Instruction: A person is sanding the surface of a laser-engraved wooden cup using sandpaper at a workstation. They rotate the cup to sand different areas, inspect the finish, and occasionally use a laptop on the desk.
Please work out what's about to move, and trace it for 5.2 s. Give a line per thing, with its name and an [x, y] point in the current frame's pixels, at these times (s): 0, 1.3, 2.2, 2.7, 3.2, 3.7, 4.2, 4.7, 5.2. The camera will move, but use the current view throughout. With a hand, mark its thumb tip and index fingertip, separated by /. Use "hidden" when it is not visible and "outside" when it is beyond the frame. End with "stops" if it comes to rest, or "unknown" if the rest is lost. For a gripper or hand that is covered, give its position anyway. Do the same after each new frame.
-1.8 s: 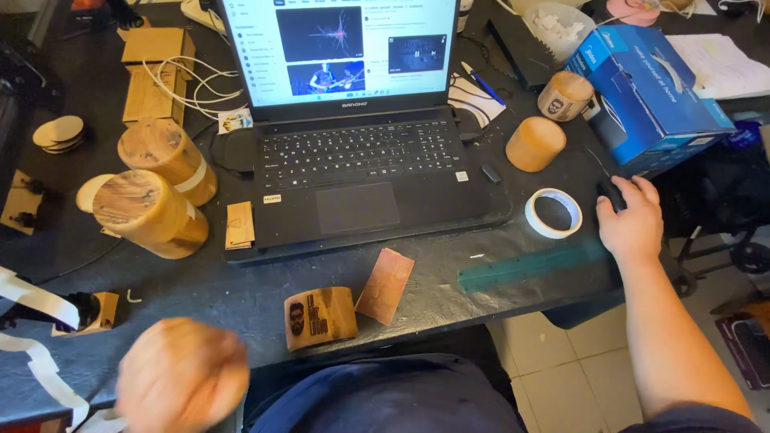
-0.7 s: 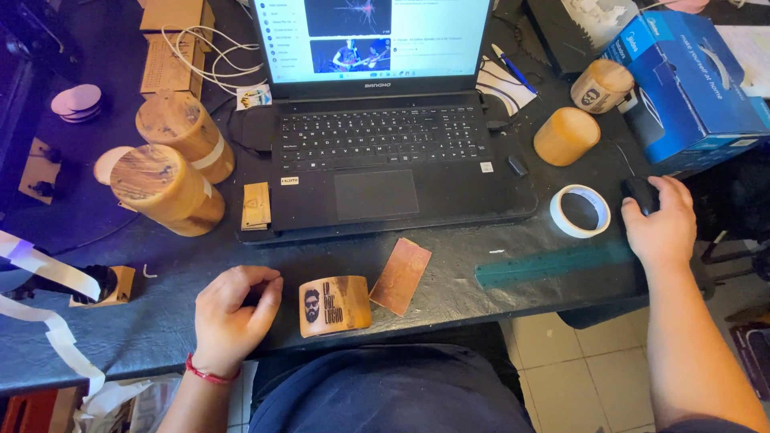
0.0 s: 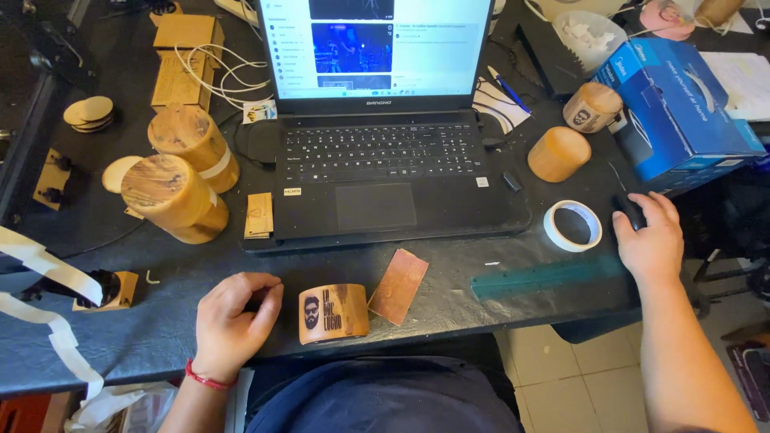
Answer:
wooden cup engraved with a bearded face and text: [333, 313] [333, 313] [350, 301] [346, 297] [346, 302] stops
reddish-brown piece of sandpaper: [398, 286] [398, 286] [432, 268] [429, 275] [420, 264] [404, 262] [407, 254] [412, 297] [412, 297]
black computer mouse: [630, 210] hidden [611, 221] [611, 221] [611, 221] [611, 221] [611, 221] [647, 216] [623, 210]
left hand: [276, 291]/[277, 286] [276, 311]/[277, 291] [350, 341]/[335, 286] [351, 339]/[337, 284] [353, 346]/[338, 290] [356, 343]/[344, 277] [356, 343]/[346, 275] [348, 346]/[339, 285] [348, 347]/[338, 288]

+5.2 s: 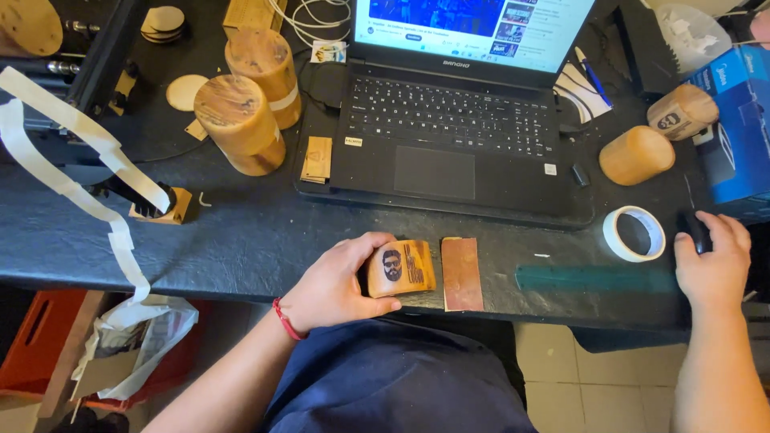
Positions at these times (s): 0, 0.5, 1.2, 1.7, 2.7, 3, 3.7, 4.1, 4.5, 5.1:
reddish-brown piece of sandpaper: [462, 274] [462, 274] [462, 274] [462, 274] [466, 245] [434, 257] [425, 270] [425, 255] [424, 255] [412, 259]
left hand: [395, 309]/[395, 249] [396, 308]/[395, 247] [399, 309]/[396, 248] [400, 308]/[400, 247] [404, 304]/[402, 238] [400, 309]/[398, 252] [410, 312]/[397, 275] [406, 309]/[395, 275] [414, 312]/[391, 274] [401, 304]/[390, 275]
right hand: [685, 237]/[700, 215] [687, 238]/[702, 216] [687, 238]/[705, 216] [539, 290]/[540, 267] [475, 239]/[492, 247] [422, 291]/[429, 293] [413, 307]/[407, 291] [404, 303]/[395, 282] [406, 299]/[396, 287] [407, 291]/[396, 279]

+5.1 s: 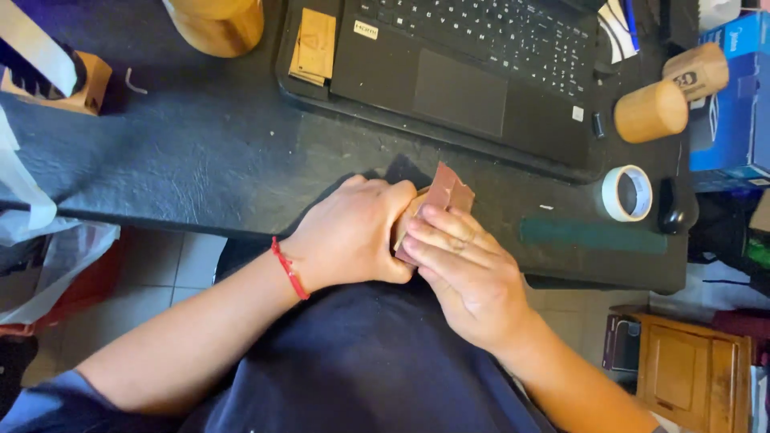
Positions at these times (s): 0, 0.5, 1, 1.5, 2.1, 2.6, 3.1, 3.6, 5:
wooden cup engraved with a bearded face and text: [416, 221] [431, 214] [435, 219] [426, 218] [428, 216] [435, 212] [430, 221] [427, 216] [420, 218]
reddish-brown piece of sandpaper: [438, 207] [467, 212] [465, 207] [450, 167] [447, 177] [462, 207] [452, 198] [456, 233] [460, 206]
right hand: [429, 245]/[417, 229] [443, 259]/[438, 236] [457, 236]/[445, 213] [438, 237]/[425, 225] [457, 234]/[436, 223] [456, 253]/[441, 236] [457, 235]/[447, 213] [418, 283]/[443, 213] [417, 261]/[428, 221]

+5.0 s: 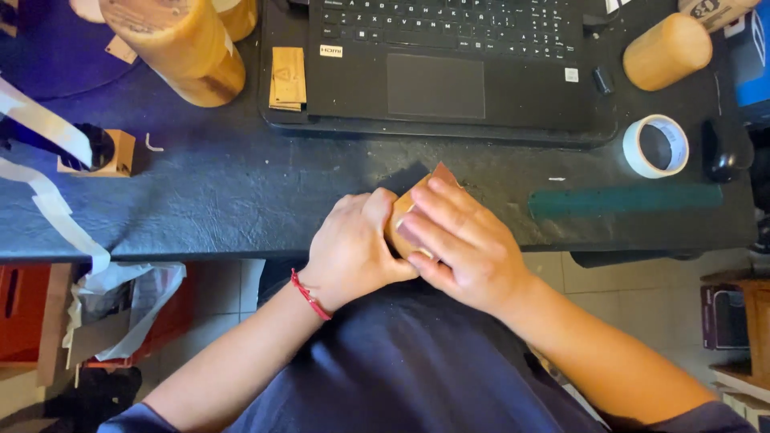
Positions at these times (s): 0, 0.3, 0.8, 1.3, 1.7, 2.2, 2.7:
reddish-brown piece of sandpaper: [431, 198] [452, 202] [446, 203] [449, 186] [459, 191] [443, 186] [446, 216]
right hand: [405, 258]/[405, 219] [427, 254]/[425, 221] [454, 222]/[439, 204] [464, 209]/[440, 194] [459, 217]/[436, 200] [450, 221]/[425, 206] [447, 251]/[439, 200]

